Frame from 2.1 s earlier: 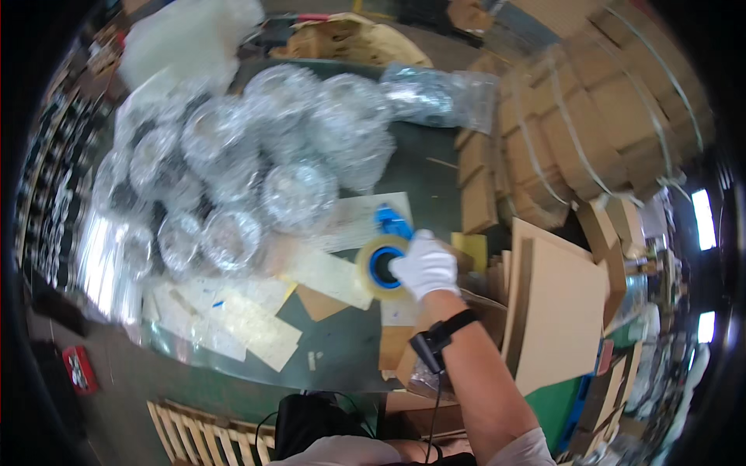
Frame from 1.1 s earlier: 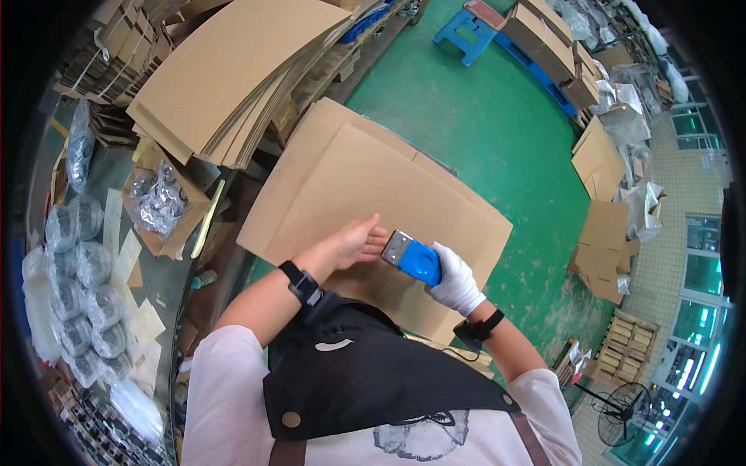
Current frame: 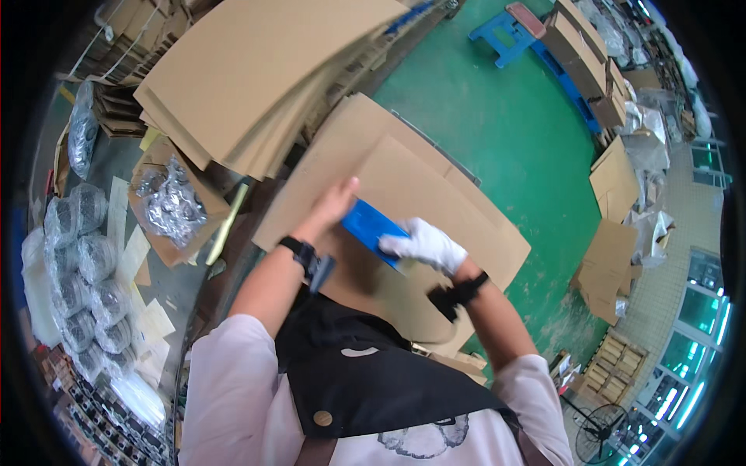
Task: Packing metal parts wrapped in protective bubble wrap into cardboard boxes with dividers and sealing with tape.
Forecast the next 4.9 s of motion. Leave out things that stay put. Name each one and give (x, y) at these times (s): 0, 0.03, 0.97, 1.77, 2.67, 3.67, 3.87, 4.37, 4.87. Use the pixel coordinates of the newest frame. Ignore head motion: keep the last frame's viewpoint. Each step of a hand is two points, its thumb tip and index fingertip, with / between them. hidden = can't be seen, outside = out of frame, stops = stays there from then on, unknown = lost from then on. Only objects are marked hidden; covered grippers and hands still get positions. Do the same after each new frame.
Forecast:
blue tape dispenser: (375, 233) (373, 229) (504, 299) (225, 49) stops
closed cardboard box: (408, 239) (408, 239) (408, 239) (381, 240) (358, 243) (386, 388) (388, 374) (388, 375) (396, 379)
left hand: (355, 180)/(350, 189) (354, 178)/(350, 187) (501, 321)/(501, 312) (348, 117)/(337, 94) (425, 141)/(408, 143) (450, 370)/(446, 372) (447, 358)/(443, 359) (454, 353)/(446, 342) (406, 370)/(411, 357)
right hand: (382, 246)/(380, 240) (384, 244)/(383, 242) (518, 315)/(514, 316) (441, 332)/(428, 326) (387, 328)/(365, 319) (359, 414)/(358, 407) (356, 402)/(354, 395) (344, 401)/(346, 392) (327, 378)/(329, 372)

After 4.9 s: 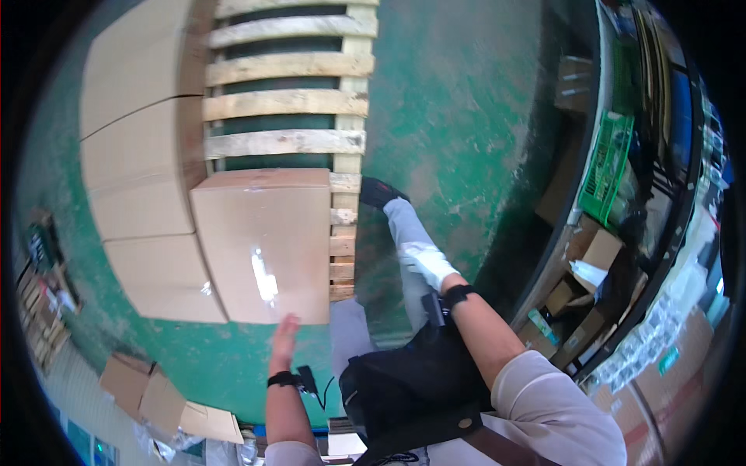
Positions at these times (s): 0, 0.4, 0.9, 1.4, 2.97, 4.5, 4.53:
folding cardboard carton: outside outside (400, 422) (400, 455) outside outside outside
left hand: (294, 316)/(293, 314) (350, 417)/(353, 406) (482, 393)/(482, 389) (501, 384)/(504, 370) outside outside/(472, 464) outside/(467, 461)
right hand: (414, 243)/(409, 245) (491, 136)/(491, 136) (292, 409)/(279, 401) (333, 423)/(316, 408) outside outside outside

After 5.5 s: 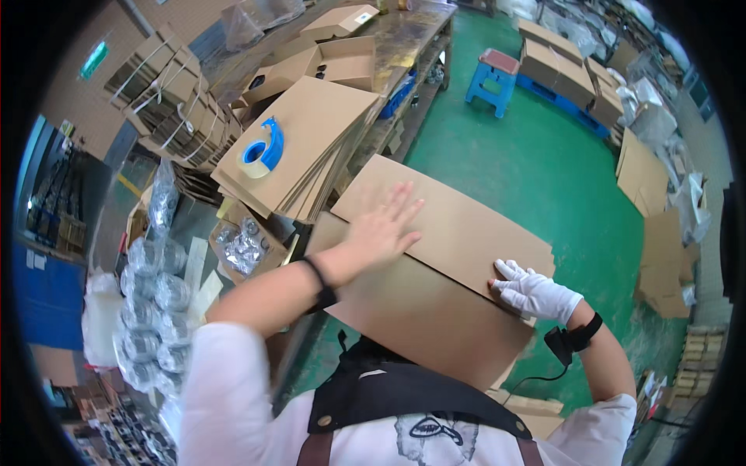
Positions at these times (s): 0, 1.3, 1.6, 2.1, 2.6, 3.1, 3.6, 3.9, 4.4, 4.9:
blue tape dispenser: (262, 150) (284, 143) (460, 263) (445, 271) (438, 269) (343, 224) (368, 231) (397, 242) (535, 321) (559, 306)
folding cardboard carton: (425, 274) (419, 261) (448, 272) (429, 262) (429, 262) (429, 262) (423, 259) (440, 271) (438, 280) (440, 255)
left hand: (409, 239)/(415, 202) (388, 216)/(380, 198) (382, 223)/(377, 198) (393, 240)/(401, 230) (410, 245)/(414, 257) (356, 216)/(358, 221) (373, 204)/(394, 202) (384, 211)/(400, 203) (380, 223)/(389, 199) (312, 187)/(331, 199)
right hand: (501, 301)/(497, 279) (317, 141)/(333, 124) (494, 315)/(511, 230) (468, 297)/(468, 261) (466, 296)/(465, 260) (370, 253)/(386, 223) (378, 248)/(403, 240) (413, 256)/(425, 263) (539, 330)/(546, 329) (546, 310)/(551, 317)

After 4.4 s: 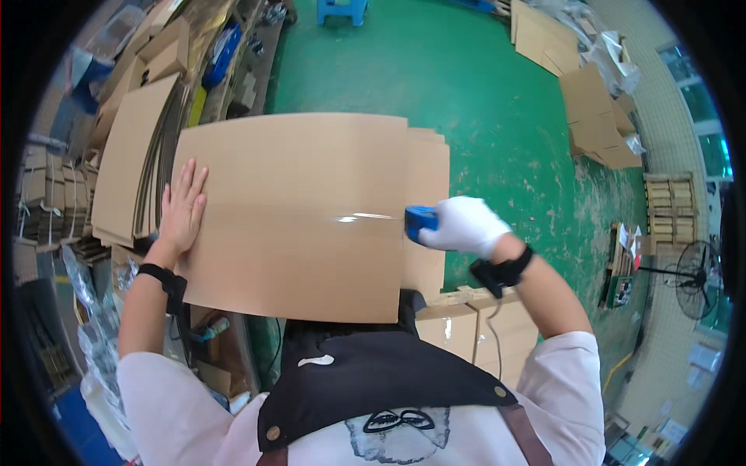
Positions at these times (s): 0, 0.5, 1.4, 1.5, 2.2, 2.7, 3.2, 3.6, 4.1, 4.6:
blue tape dispenser: (421, 224) (445, 193) (371, 310) (271, 303) (159, 353) (163, 360) (167, 368) stops
folding cardboard carton: (297, 219) (287, 195) (289, 228) (258, 218) stops
cardboard divider grid: hidden hidden hidden hidden hidden (101, 248) (96, 289) (84, 334) (78, 339) (74, 330)
flat cardboard sheet: (131, 157) (131, 157) (131, 157) (131, 157) (131, 157) (131, 157) (157, 149) (157, 148) (143, 158) (140, 158)
left hand: (204, 198)/(204, 169) (137, 204)/(165, 199) (172, 266)/(160, 242) (180, 292)/(174, 270) (171, 350)/(157, 358) (85, 247)/(92, 250) (93, 308)/(91, 294) (97, 361)/(95, 353) (76, 356)/(79, 335) (77, 347)/(76, 333)
right hand: (434, 231)/(446, 226) (432, 205)/(447, 209) (413, 336)/(400, 309) (313, 326)/(307, 295) (135, 289)/(135, 277) (153, 228)/(137, 199) (163, 167)/(184, 145) (164, 162)/(182, 145) (154, 165)/(162, 160) (161, 151)/(169, 153)

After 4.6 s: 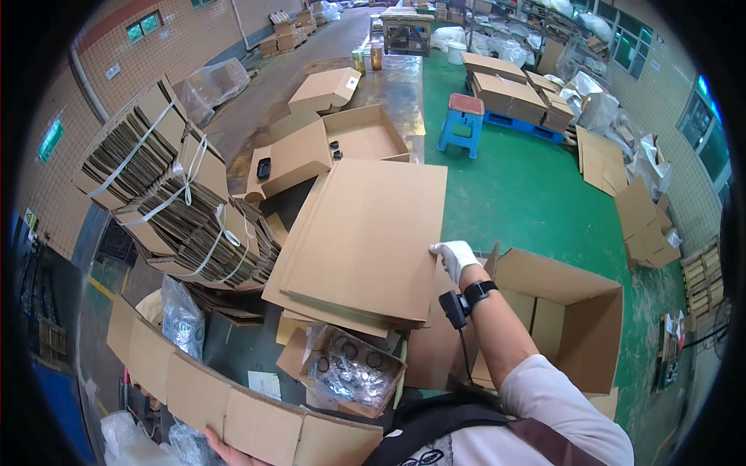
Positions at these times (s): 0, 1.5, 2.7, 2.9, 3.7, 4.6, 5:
cardboard divider grid: (221, 408) (268, 392) (494, 274) (610, 221) (530, 333) (526, 347) (522, 344)
flat cardboard sheet: (367, 236) (656, 231) (588, 331) hidden hidden hidden hidden
left hand: (231, 435)/(216, 410) (243, 415)/(244, 387) (549, 346)/(508, 307) (629, 297)/(603, 249) (458, 419)/(451, 415) (467, 419)/(464, 414) (477, 405)/(466, 390)
right hand: (432, 245)/(436, 250) (676, 340)/(680, 320) (600, 352)/(597, 289) (610, 324)/(639, 229) (595, 300)/(576, 278) (595, 326)/(561, 300) (605, 316)/(606, 272)

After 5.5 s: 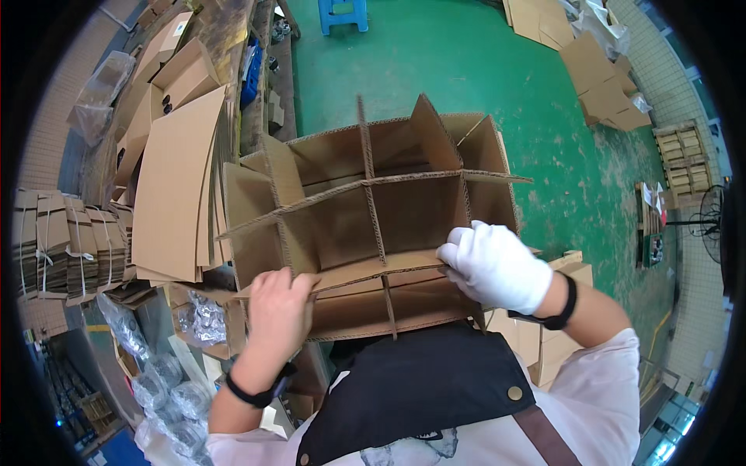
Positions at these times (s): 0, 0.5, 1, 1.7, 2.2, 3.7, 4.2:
cardboard divider grid: (375, 227) (377, 251) (377, 221) (364, 239) stops
bubble-wrapped metal parts stack: hidden hidden hidden hidden (181, 414) (272, 170) (290, 181)
bubble-wrapped metal parts stack: hidden hidden hidden hidden (209, 439) (198, 378) (294, 219)
left hand: (309, 297)/(312, 281) (297, 302)/(283, 291) (336, 263)/(336, 241) (278, 237)/(272, 199) (241, 449)/(233, 446) (220, 415)/(197, 392) (309, 244)/(304, 233)
right hand: (454, 267)/(459, 258) (466, 249)/(477, 238) (416, 246)/(414, 232) (425, 224)/(416, 188) (474, 296)/(466, 281) (287, 180)/(286, 173) (306, 178)/(309, 168)

